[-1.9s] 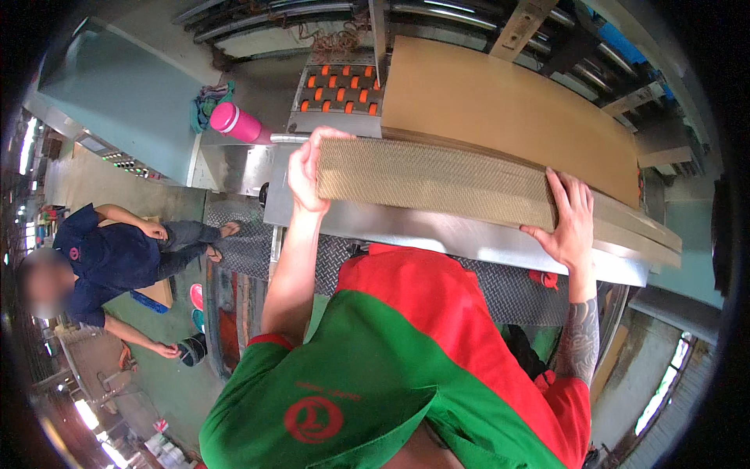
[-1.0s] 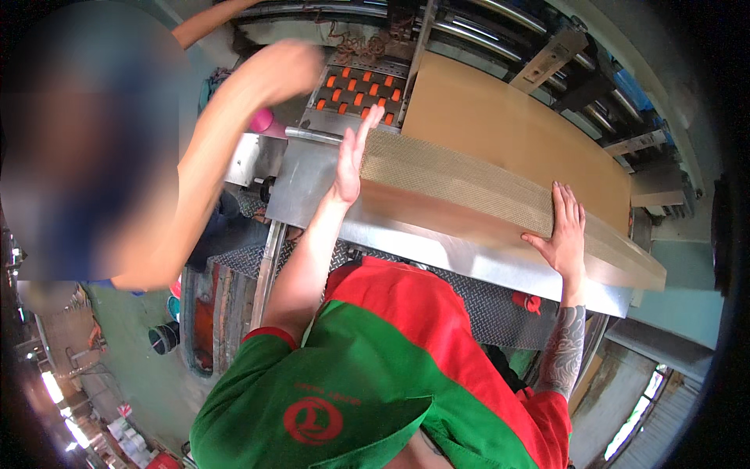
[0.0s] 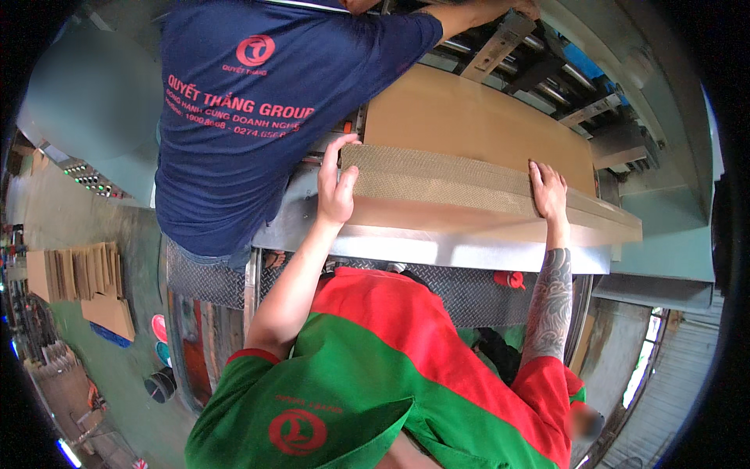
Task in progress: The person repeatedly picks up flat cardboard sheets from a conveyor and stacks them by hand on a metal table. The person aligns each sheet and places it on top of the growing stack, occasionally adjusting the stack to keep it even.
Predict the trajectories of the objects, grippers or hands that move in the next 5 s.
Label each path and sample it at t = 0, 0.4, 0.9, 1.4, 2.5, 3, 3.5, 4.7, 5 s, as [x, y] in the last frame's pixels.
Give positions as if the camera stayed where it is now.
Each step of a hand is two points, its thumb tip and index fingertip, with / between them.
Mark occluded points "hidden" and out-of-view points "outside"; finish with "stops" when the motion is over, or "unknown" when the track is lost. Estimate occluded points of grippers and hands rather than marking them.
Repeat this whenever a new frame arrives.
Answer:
thick stack of brown cardboard sheets: [478, 188] [472, 185] [485, 177] [485, 176] [482, 173] [482, 170] [477, 170] [471, 178] [452, 158]
left hand: [351, 171]/[352, 138] [343, 166]/[345, 131] [369, 157]/[369, 128] [381, 157]/[379, 128] [373, 154]/[371, 125] [379, 151]/[374, 126] [374, 149]/[378, 126] [395, 167]/[377, 132] [394, 162]/[378, 129]
right hand: [531, 166]/[533, 164] [533, 158]/[534, 160] [540, 157]/[540, 158] [538, 159]/[541, 159] [541, 154]/[538, 158] [542, 154]/[541, 157] [543, 155]/[541, 156] [541, 163]/[548, 160] [513, 125]/[519, 121]

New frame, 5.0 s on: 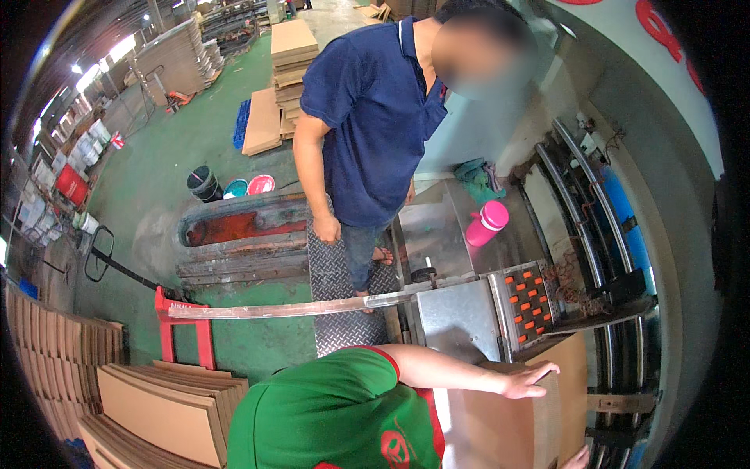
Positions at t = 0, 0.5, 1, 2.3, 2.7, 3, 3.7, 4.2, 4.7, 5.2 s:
thick stack of brown cardboard sheets: [545, 428] [544, 433] [542, 435] [519, 462] [513, 456] outside outside outside [514, 465] [520, 458]
left hand: [540, 395]/[557, 372] [562, 366]/[565, 353] [568, 397]/[568, 385] [556, 441]/[561, 432] [549, 450]/[550, 437] stops
right hand: [580, 449]/[582, 451] [574, 439]/[570, 442] [575, 429]/[570, 431] [536, 423]/[533, 416] [533, 423]/[532, 412] [532, 416]/[528, 407] [524, 412]/[520, 407] [524, 414]/[519, 410] [537, 425]/[532, 418] [540, 419]/[538, 411]

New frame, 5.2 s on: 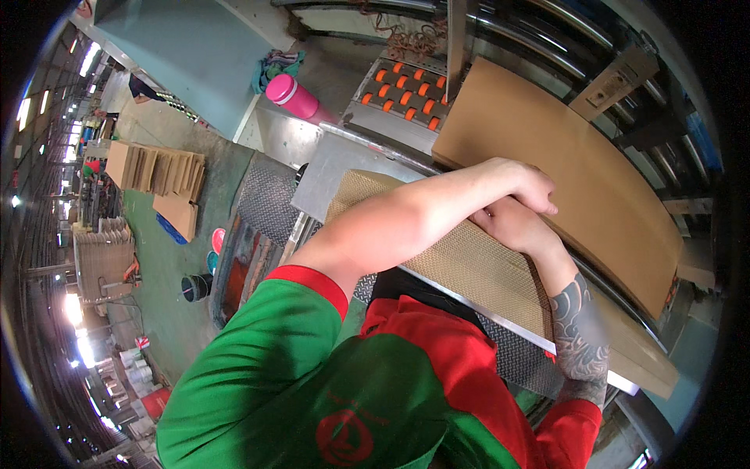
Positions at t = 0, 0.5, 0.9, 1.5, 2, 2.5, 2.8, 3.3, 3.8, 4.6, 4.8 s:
thick stack of brown cardboard sheets: [498, 272] [500, 267] [499, 266] [514, 293] [544, 292] [552, 292] [554, 288] [557, 280] [553, 288] [546, 300] [548, 299]
left hand: [551, 217]/[542, 197] [555, 212]/[547, 190] [557, 213]/[548, 191] [544, 210]/[541, 190] [535, 207]/[529, 190] [536, 203]/[530, 186] [540, 195]/[534, 177] [547, 189]/[542, 171] [543, 196]/[538, 177] [538, 210]/[532, 192] [537, 207]/[530, 189]
right hand: [468, 208]/[466, 196] [471, 203]/[471, 188] [472, 202]/[472, 185] [453, 204]/[453, 196] [444, 210]/[448, 204] [442, 206]/[447, 204] [444, 200]/[446, 197] [454, 192]/[448, 187] [448, 199]/[442, 194] [441, 215]/[443, 209] [443, 211]/[444, 204]

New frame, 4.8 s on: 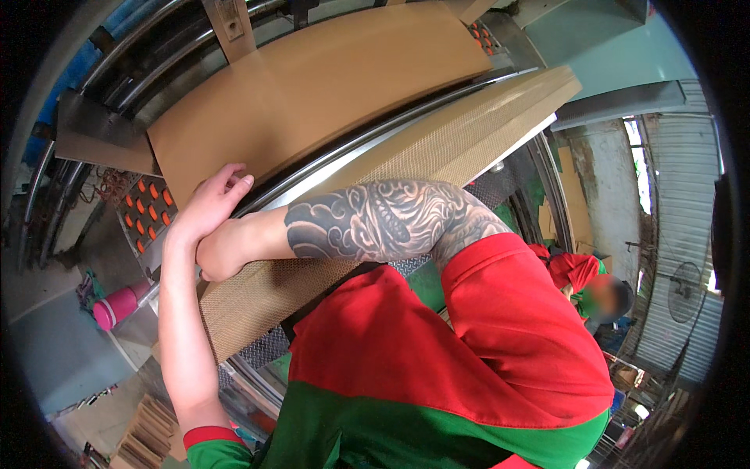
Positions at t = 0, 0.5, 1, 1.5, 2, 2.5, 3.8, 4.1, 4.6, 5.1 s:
thick stack of brown cardboard sheets: [357, 199] [352, 188] [351, 185] [361, 198] [359, 203] [353, 193] [354, 188] [342, 176] [316, 198] [320, 186]
left hand: [249, 179]/[242, 170] [241, 165]/[234, 154] [242, 163]/[234, 152] [252, 179]/[245, 171] [249, 179]/[243, 170] [245, 171]/[239, 163] [227, 155]/[222, 137] [168, 271]/[148, 234] [172, 326]/[153, 311] [165, 306]/[147, 295]
right hand: [210, 279]/[212, 268] [199, 266]/[202, 257] [202, 265]/[203, 261] [210, 281]/[214, 270] [209, 281]/[213, 269] [203, 274]/[206, 264] [197, 266]/[202, 255] [192, 261]/[195, 244] [194, 241]/[194, 222] [251, 339]/[245, 330]

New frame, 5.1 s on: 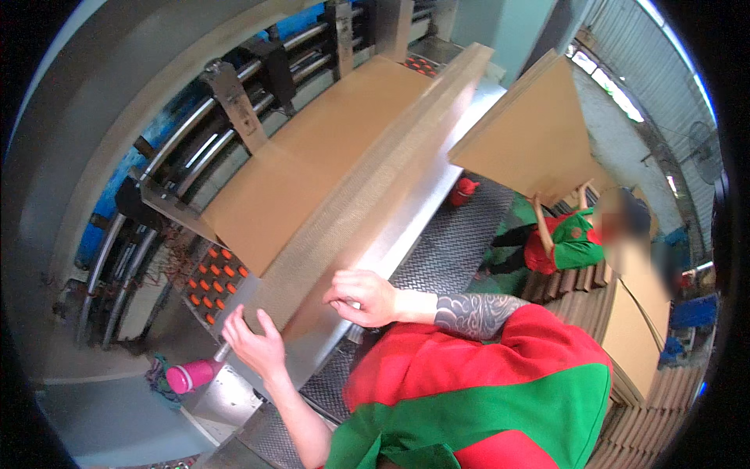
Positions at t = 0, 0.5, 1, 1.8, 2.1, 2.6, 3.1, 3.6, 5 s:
thick stack of brown cardboard sheets: [357, 193] [358, 199] [357, 197] [343, 251] [334, 248] [325, 258] [316, 264] [315, 266] [336, 225]
thin bundle of brown cardboard sheets: [533, 135] [533, 135] [470, 202] [385, 251] [348, 286] [299, 323] [305, 328] [307, 331] [353, 266]
left hand: [258, 314]/[241, 309] [260, 312]/[241, 308] [256, 314]/[239, 309] [237, 361]/[239, 327] [236, 356]/[238, 322] [231, 362]/[234, 321] [246, 369]/[238, 332] [240, 377]/[227, 343] [227, 390]/[211, 355]
right hand: [338, 307]/[332, 302] [447, 296]/[447, 287] [491, 202]/[506, 185] [425, 219]/[408, 200] [404, 241]/[385, 224] [378, 224]/[358, 182] [366, 205]/[351, 177] [364, 201]/[350, 175] [363, 186]/[352, 165]

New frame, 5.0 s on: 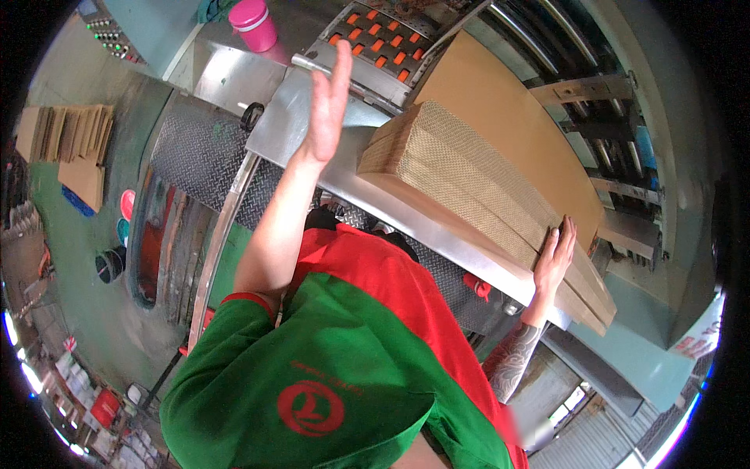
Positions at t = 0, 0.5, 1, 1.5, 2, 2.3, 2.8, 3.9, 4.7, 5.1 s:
left hand: [325, 83]/[355, 52] [393, 86]/[412, 64] [386, 70]/[407, 47] [404, 69]/[424, 48] [384, 53]/[408, 31] [398, 52]/[421, 38] [349, 58]/[378, 30] [384, 121]/[412, 76] [394, 137]/[403, 93] [368, 120]/[393, 80]

